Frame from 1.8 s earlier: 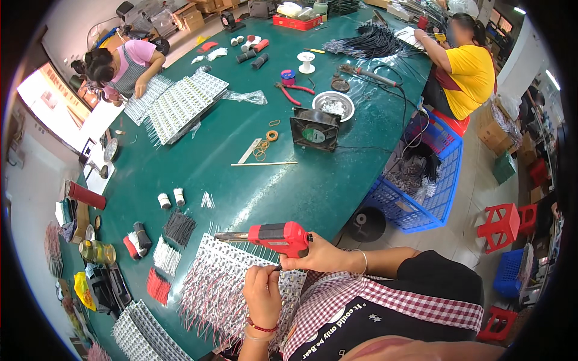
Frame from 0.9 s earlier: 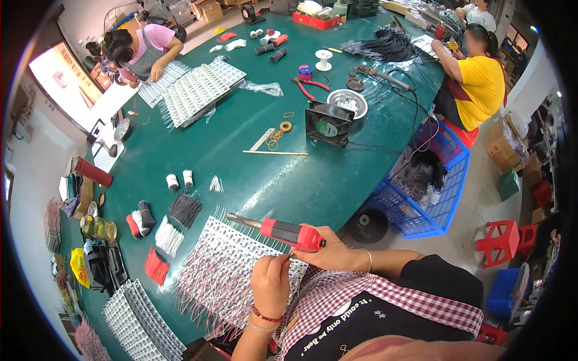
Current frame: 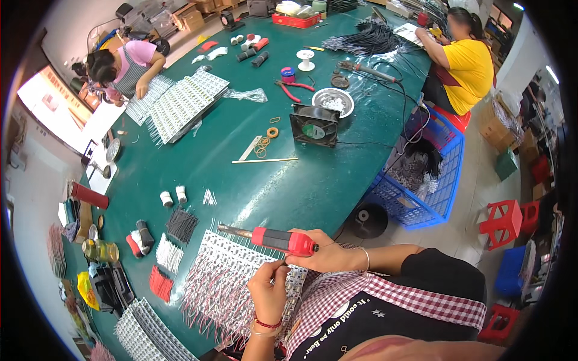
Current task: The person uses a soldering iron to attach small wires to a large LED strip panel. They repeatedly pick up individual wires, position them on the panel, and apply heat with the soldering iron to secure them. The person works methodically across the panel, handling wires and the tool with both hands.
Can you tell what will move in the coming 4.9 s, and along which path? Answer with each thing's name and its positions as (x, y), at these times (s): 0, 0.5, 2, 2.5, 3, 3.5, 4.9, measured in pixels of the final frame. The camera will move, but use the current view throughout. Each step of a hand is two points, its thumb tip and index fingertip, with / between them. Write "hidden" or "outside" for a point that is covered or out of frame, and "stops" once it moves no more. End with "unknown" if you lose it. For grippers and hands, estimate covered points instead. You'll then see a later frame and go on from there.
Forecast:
red soldering gun: (282, 242) (284, 243) (238, 254) (203, 245) (195, 245) (196, 249) (208, 253)
small bunch of black wires: (281, 264) (283, 262) (240, 281) hidden hidden hidden hidden
left hand: (284, 267)/(282, 265) (285, 264)/(283, 262) (237, 284)/(236, 281) (179, 275)/(178, 267) (173, 263)/(171, 256) (171, 264)/(169, 258) (178, 268)/(176, 261)
right hand: (289, 260)/(283, 242) (292, 260)/(283, 240) (241, 273)/(239, 261) (205, 263)/(212, 256) (197, 261)/(201, 257) (198, 267)/(203, 260) (210, 269)/(212, 264)

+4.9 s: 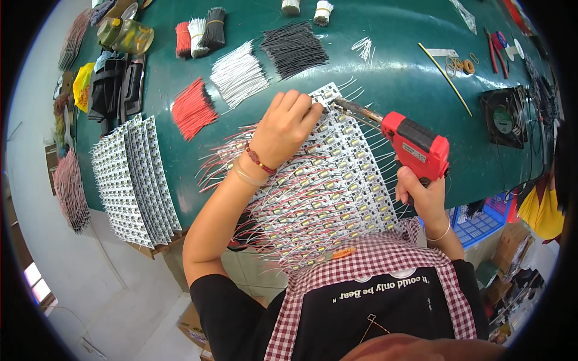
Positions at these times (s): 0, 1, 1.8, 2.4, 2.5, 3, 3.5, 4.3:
red soldering gun: (414, 144) (409, 153) (415, 163) (418, 171) (418, 172) (422, 184) stops
left hand: (309, 117)/(319, 106) (306, 119)/(315, 109) (315, 132)/(327, 120) (317, 134)/(327, 121) (317, 135)/(327, 123) (329, 148)/(337, 137) (331, 146)/(342, 134) (333, 145)/(344, 136)
right hand: (399, 169)/(399, 160) (388, 178)/(392, 169) (401, 185)/(398, 171) (401, 192)/(399, 176) (401, 194)/(399, 184) (405, 204)/(405, 205) (403, 204)/(401, 203) (405, 203)/(405, 211)

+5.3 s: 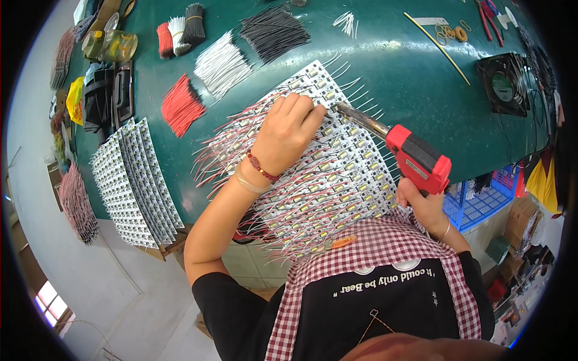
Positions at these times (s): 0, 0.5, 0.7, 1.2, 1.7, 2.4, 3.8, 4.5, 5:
red soldering gun: (416, 158) (420, 160) (418, 159) (414, 159) (415, 159) (414, 162) (420, 177) (431, 189) (426, 196)
left hand: (308, 121)/(322, 109) (306, 118)/(319, 107) (306, 119)/(319, 107) (306, 120)/(320, 109) (305, 122)/(317, 111) (303, 125)/(315, 115) (320, 143)/(332, 133) (325, 157)/(340, 145) (338, 161)/(351, 148)
right hand: (403, 178)/(402, 186) (400, 183)/(398, 170) (398, 185)/(397, 175) (399, 180)/(397, 181) (396, 184)/(395, 171) (396, 185)/(394, 171) (403, 197)/(401, 194) (411, 208)/(409, 188) (406, 217)/(404, 214)

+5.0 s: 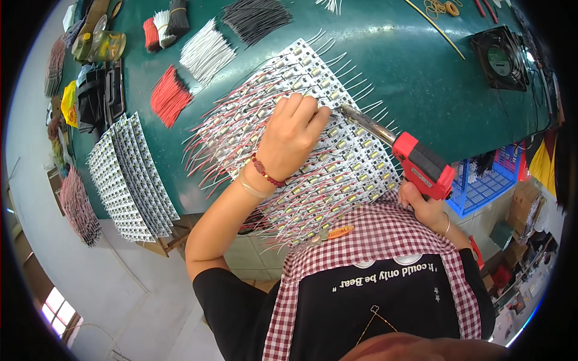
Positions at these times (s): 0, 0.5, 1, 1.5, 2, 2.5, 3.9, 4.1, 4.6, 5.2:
red soldering gun: (422, 165) (425, 179) (438, 170) (415, 175) (412, 185) (407, 159) (422, 167) (422, 168) (425, 173) (422, 175)
small bunch of black wires: hidden hidden (359, 157) (370, 194) (377, 204) (367, 172) hidden hidden hidden hidden
left hand: (314, 126)/(327, 110) (325, 140)/(337, 127) (346, 158)/(353, 153) (376, 198)/(372, 195) (378, 207)/(375, 204) (355, 174)/(358, 170) (326, 130)/(337, 120) (326, 130)/(338, 121) (337, 137)/(347, 126) (336, 138)/(341, 127)
right hand: (401, 190)/(399, 187) (408, 197)/(407, 207) (411, 193)/(411, 190) (384, 196)/(388, 180) (383, 206)/(387, 195) (372, 176)/(372, 167) (404, 180)/(403, 185) (403, 183)/(403, 184) (409, 186)/(406, 188) (404, 187)/(404, 193)

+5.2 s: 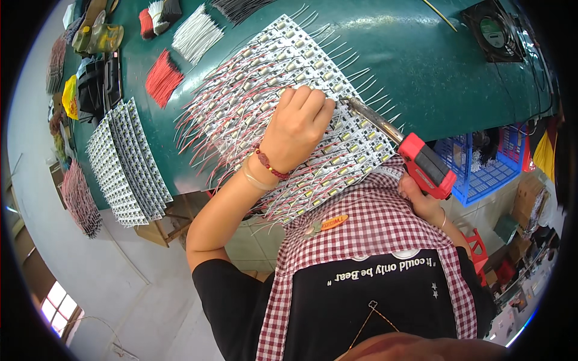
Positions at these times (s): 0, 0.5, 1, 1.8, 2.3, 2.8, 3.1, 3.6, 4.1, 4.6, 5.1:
left hand: (321, 118)/(328, 105) (321, 111)/(331, 101) (321, 110)/(333, 100) (334, 116)/(340, 104) (332, 114)/(340, 102) (333, 114)/(337, 103) (331, 114)/(338, 103) (336, 119)/(346, 108) (341, 118)/(350, 108) (338, 117)/(346, 106) (337, 113)/(344, 105)
right hand: (404, 178)/(404, 185) (405, 176)/(404, 188) (406, 180)/(404, 179) (403, 185)/(402, 177) (400, 183)/(400, 175) (402, 185)/(401, 174) (404, 183)/(402, 170) (411, 181)/(411, 186) (408, 178)/(409, 177) (405, 180)/(407, 180) (413, 177)/(410, 185)

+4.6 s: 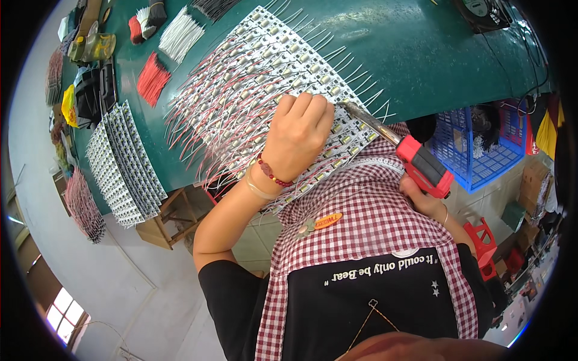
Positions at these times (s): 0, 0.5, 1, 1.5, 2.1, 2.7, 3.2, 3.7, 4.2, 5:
left hand: (321, 120)/(330, 107) (321, 115)/(327, 106) (317, 114)/(327, 104) (318, 112)/(327, 104) (319, 128)/(331, 117) (322, 117)/(332, 108) (323, 120)/(327, 113) (321, 121)/(324, 113) (331, 131)/(336, 120) (332, 123)/(342, 112)
right hand: (400, 182)/(402, 181) (408, 181)/(405, 187) (400, 185)/(399, 181) (407, 178)/(403, 169) (407, 184)/(405, 181) (401, 184)/(400, 179) (400, 183)/(401, 181) (403, 184)/(401, 184) (406, 186)/(406, 185) (404, 186)/(407, 178)

